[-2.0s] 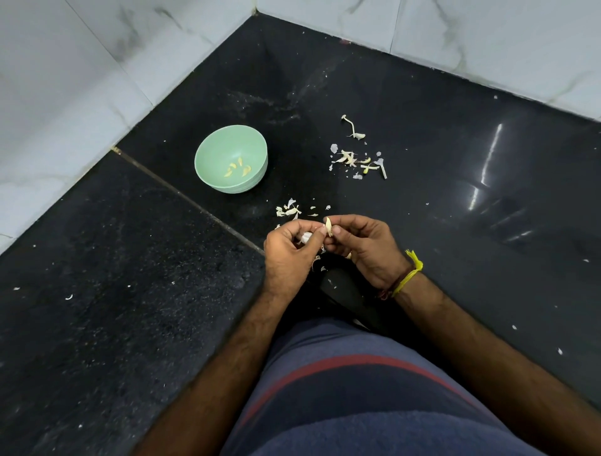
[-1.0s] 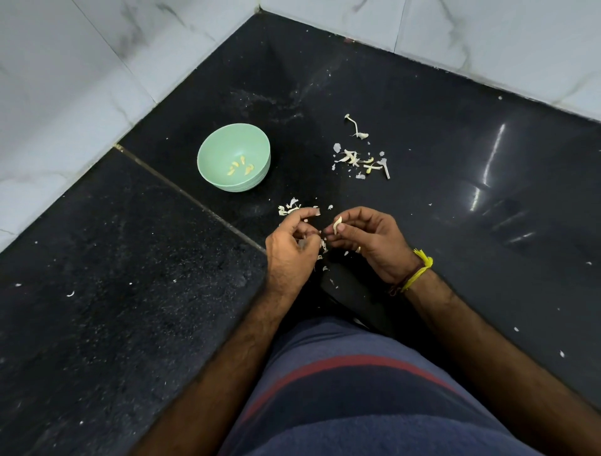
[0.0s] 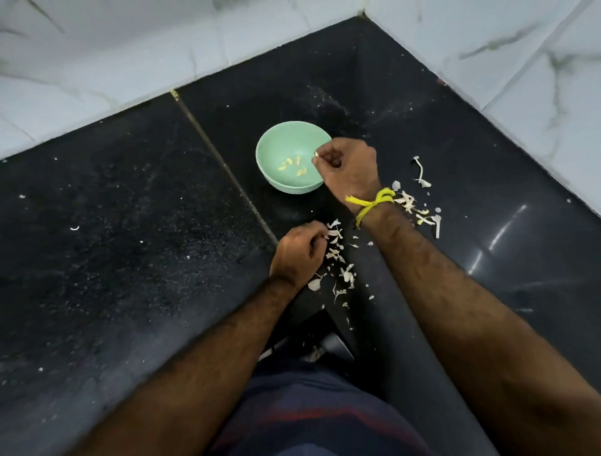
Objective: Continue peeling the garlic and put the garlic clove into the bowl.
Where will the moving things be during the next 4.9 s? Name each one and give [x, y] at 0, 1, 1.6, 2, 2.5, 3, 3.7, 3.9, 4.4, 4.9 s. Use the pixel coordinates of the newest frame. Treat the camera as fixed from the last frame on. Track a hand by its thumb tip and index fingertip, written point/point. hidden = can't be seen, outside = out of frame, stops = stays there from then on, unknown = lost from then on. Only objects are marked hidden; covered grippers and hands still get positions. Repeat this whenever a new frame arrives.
garlic clove: hidden hidden hidden hidden [420, 215] [393, 258] [374, 263] [379, 264] hidden hidden
left hand: [319, 236]/[325, 233] [350, 237]/[339, 241] [370, 242]/[362, 235] [368, 242]/[362, 236] [364, 238]/[362, 237] [348, 261]/[356, 258] [356, 257]/[355, 245] stops
right hand: [316, 158]/[318, 153] [431, 224]/[430, 223] [431, 202]/[420, 198] [418, 218]/[420, 216] [420, 219]/[419, 218] [392, 260]/[394, 257] [380, 267]/[375, 262] [383, 270]/[381, 265] [379, 265]/[382, 269] [377, 262]/[383, 266]

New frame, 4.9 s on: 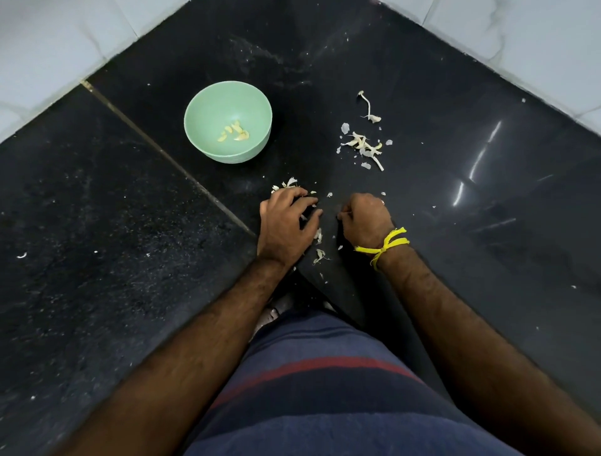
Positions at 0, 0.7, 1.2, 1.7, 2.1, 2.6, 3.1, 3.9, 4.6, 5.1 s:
garlic clove: hidden hidden hidden [338, 211] [340, 207] [341, 205] [336, 200] [337, 199] [343, 199] [336, 199]
left hand: [316, 212]/[313, 201] [317, 211]/[312, 201] [316, 212]/[314, 199] [334, 213]/[335, 207] [334, 209]/[334, 208] [337, 205]/[336, 211] [328, 198]/[328, 204] [335, 207]/[330, 209] [334, 201]/[334, 199] [330, 200]/[330, 200]
right hand: [340, 212]/[347, 214] [343, 216]/[348, 209] [343, 216]/[345, 207] [335, 211]/[338, 215] [343, 211]/[344, 210] [343, 205]/[340, 209] [341, 201]/[332, 200] [341, 203]/[336, 199] [345, 204]/[342, 200] [336, 209]/[338, 203]

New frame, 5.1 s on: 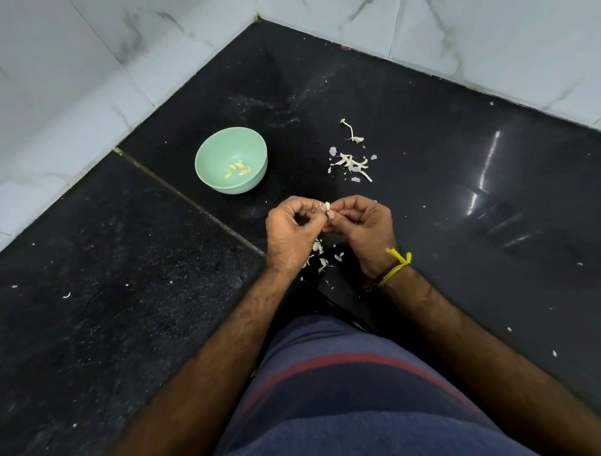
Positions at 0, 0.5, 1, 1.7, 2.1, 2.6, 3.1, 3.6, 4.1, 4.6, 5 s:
garlic clove: [327, 207] [331, 207] [325, 207] [330, 213] [329, 214] [324, 217] [326, 218] [323, 216] [327, 219] stops
left hand: [322, 209]/[321, 209] [332, 212]/[329, 214] [328, 211]/[324, 213] [328, 216]/[330, 223] [328, 215]/[325, 217] [322, 220]/[322, 216] [326, 223]/[325, 218] [328, 222]/[330, 227] [321, 220]/[328, 223] [329, 218]/[328, 216] [324, 221]/[326, 223]
right hand: [327, 216]/[329, 211] [331, 215]/[331, 211] [330, 215]/[328, 206] [334, 217]/[329, 209] [332, 219]/[335, 206] [329, 221]/[333, 212] [331, 224]/[328, 219] [331, 225]/[325, 216] [340, 217]/[341, 211] [334, 223]/[333, 219] [335, 220]/[328, 222]

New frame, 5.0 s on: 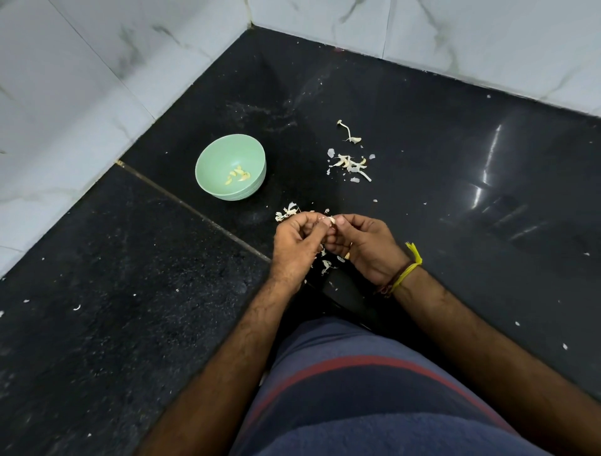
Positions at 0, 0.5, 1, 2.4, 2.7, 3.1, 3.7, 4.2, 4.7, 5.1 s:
garlic clove: [332, 220] [325, 203] [235, 162] hidden hidden hidden hidden hidden hidden hidden
garlic clove: hidden hidden hidden hidden hidden [354, 160] [340, 207] [331, 220] hidden hidden
left hand: [324, 223]/[326, 225] [295, 228]/[293, 230] [286, 226]/[290, 230] [326, 211]/[313, 198] [325, 210]/[312, 198] [308, 214]/[312, 198] [318, 222]/[310, 231] [310, 220]/[310, 214] stops
right hand: [335, 222]/[329, 224] [327, 208]/[328, 203] [238, 162]/[235, 157] [376, 155]/[366, 152] [364, 162]/[359, 162] [358, 164]/[353, 163] [340, 214]/[340, 208] [332, 225]/[335, 222] [334, 228]/[334, 228] [333, 230]/[337, 226]

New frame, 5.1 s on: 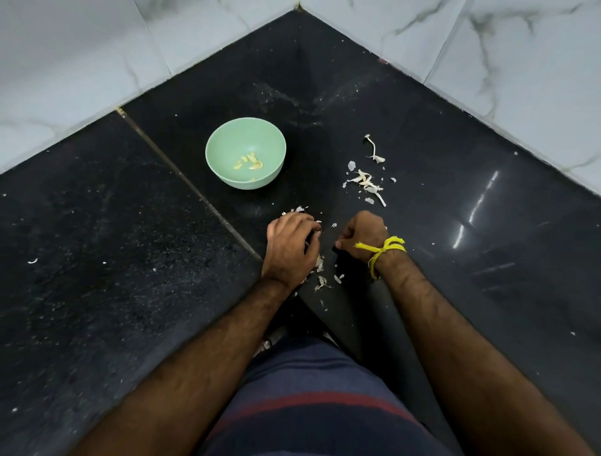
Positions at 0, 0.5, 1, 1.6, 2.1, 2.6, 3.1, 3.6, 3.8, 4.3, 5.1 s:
garlic clove: hidden hidden hidden [341, 233] [341, 245] [335, 252] [327, 248] [333, 252] [337, 252] [332, 246] [330, 242]
left hand: [315, 233]/[316, 228] [315, 234]/[316, 229] [308, 237]/[316, 228] [333, 240]/[333, 224] [337, 247]/[337, 244] [330, 254]/[334, 251] [322, 247]/[319, 255] [329, 248]/[330, 252] [331, 252]/[333, 252] [327, 243]/[328, 248] [329, 244]/[330, 248]
right hand: [337, 247]/[341, 244] [334, 245]/[344, 238] [338, 241]/[341, 231] [344, 232]/[345, 238] [343, 251]/[343, 250] [339, 249]/[339, 258] [329, 248]/[330, 255] [337, 253]/[336, 251] [342, 255]/[338, 252] [336, 245]/[336, 245] [336, 244]/[336, 242]

